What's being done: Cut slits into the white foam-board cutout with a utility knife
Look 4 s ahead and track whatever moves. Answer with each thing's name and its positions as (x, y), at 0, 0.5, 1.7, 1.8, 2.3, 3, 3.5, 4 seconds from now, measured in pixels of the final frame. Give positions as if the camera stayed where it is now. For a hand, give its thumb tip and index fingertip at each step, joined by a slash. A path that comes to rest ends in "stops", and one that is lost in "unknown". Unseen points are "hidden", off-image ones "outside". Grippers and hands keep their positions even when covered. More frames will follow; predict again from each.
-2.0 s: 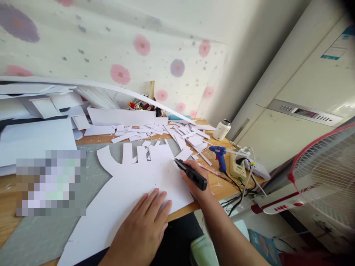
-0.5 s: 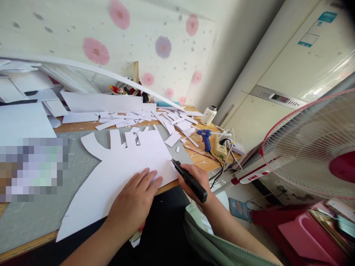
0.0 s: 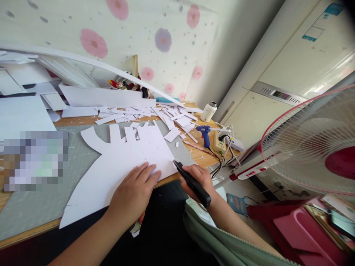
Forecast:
white foam-board cutout: (126, 163) (127, 163) (123, 156) (122, 155) (120, 154) (121, 155) (122, 156) (125, 158)
black utility knife: (192, 184) (198, 200) (195, 180) (191, 172) (183, 166) (183, 170) (203, 180) (177, 163)
left hand: (150, 183)/(158, 173) (152, 181)/(158, 172) (141, 176)/(159, 167) (143, 176)/(159, 166) (145, 176)/(160, 166) (144, 175)/(159, 166) (142, 176)/(152, 165) (101, 177)/(99, 161)
right hand: (182, 178)/(181, 171) (189, 191)/(187, 184) (182, 174)/(182, 166) (180, 167)/(180, 159) (174, 162)/(172, 155) (175, 167)/(172, 159) (188, 171)/(189, 163) (168, 158)/(168, 147)

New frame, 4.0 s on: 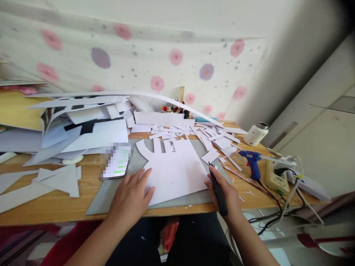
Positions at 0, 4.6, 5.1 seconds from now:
black utility knife: (218, 190) (257, 183) (251, 186)
right hand: (208, 181)/(209, 168) (235, 168)/(244, 156) (225, 176)/(234, 160)

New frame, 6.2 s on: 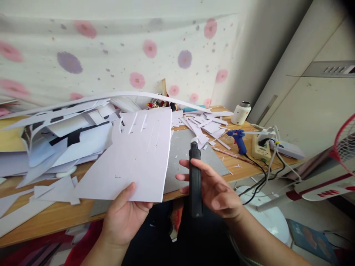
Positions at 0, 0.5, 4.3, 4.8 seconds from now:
white foam-board cutout: (135, 157) (138, 158) (150, 166) (115, 170)
black utility knife: (195, 177) (187, 189) (203, 152) (183, 178)
right hand: (210, 205)/(192, 165) (183, 210)/(182, 194) (191, 152)/(197, 155) (168, 188)/(174, 161)

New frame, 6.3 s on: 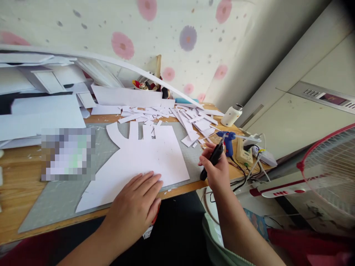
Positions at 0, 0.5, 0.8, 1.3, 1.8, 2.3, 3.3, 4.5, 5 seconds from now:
black utility knife: (213, 159) (206, 156) (211, 140) (203, 158) (197, 157) (193, 154) (190, 154) (198, 151) (209, 151)
right hand: (201, 156)/(208, 145) (208, 149)/(210, 137) (234, 150)/(196, 140) (197, 152)/(185, 152) (178, 156)/(178, 151) (170, 153)/(175, 158) (168, 157)/(174, 161) (182, 153)/(188, 157) (194, 152)/(200, 156)

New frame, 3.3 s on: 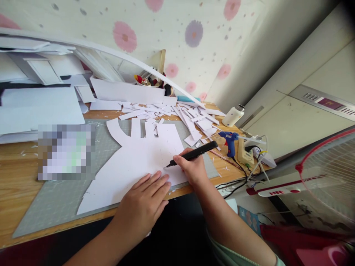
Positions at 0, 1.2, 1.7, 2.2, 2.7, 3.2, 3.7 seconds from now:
black utility knife: (193, 154) (203, 151) (214, 151) (222, 151) (194, 152) (191, 154) (197, 153)
right hand: (173, 156)/(179, 161) (186, 153)/(192, 157) (198, 152)/(204, 156) (207, 149)/(210, 152) (176, 153)/(180, 159) (172, 155)/(178, 161) (180, 154)/(187, 159)

